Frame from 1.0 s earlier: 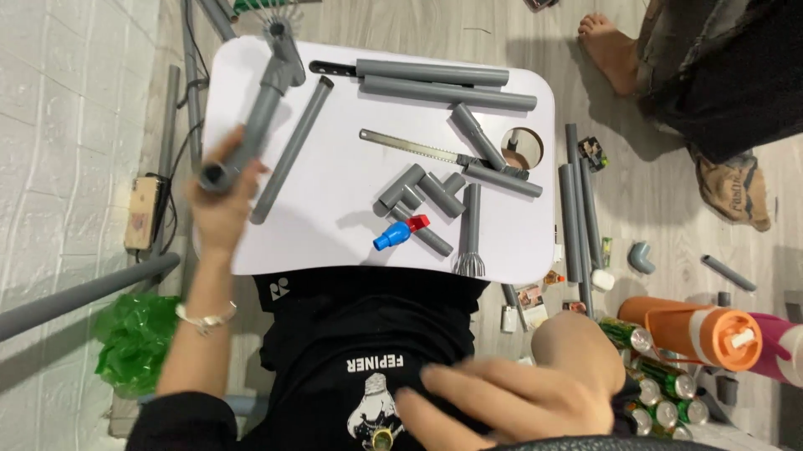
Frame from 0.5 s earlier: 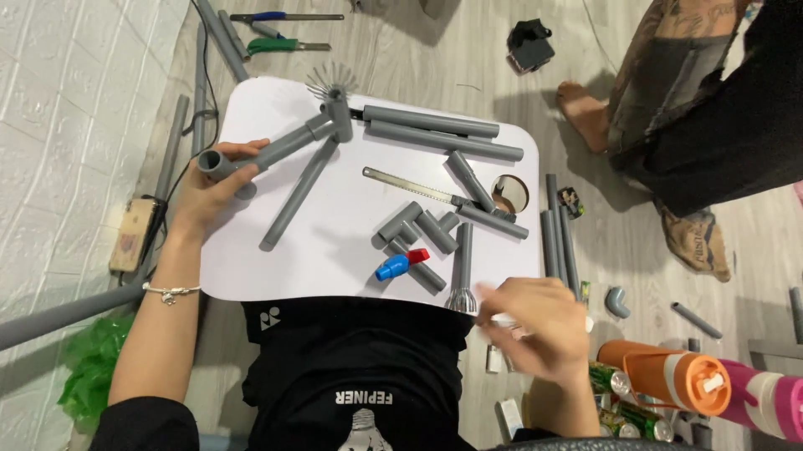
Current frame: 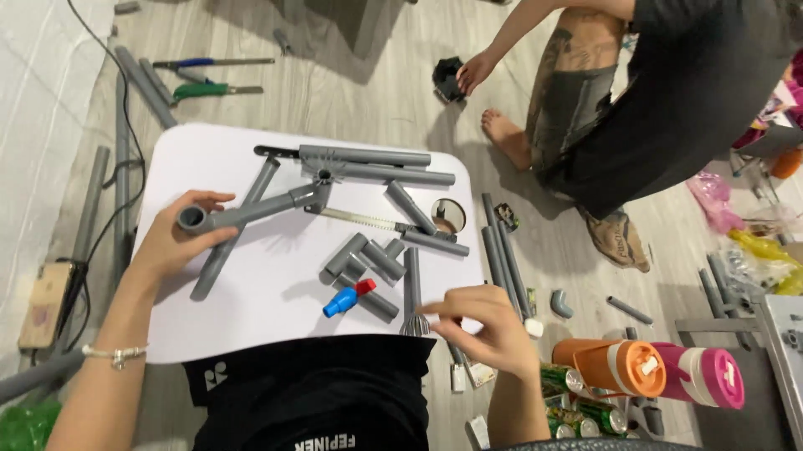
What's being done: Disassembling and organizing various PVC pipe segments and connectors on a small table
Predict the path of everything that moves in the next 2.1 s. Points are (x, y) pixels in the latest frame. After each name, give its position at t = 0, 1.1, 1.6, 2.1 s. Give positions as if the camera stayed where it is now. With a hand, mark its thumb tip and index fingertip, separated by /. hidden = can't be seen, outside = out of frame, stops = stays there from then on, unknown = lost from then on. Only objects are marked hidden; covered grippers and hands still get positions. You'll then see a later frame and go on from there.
gray PVC pipe assembly with spiked end: (260, 209) (296, 186) (298, 175) (303, 178)
left hand: (233, 239)/(229, 197) (259, 208)/(244, 187) (261, 197)/(240, 181) (258, 211)/(227, 186)
right hand: (434, 328)/(423, 320) (420, 425)/(407, 428) (380, 243)/(380, 220) (383, 253)/(386, 227)

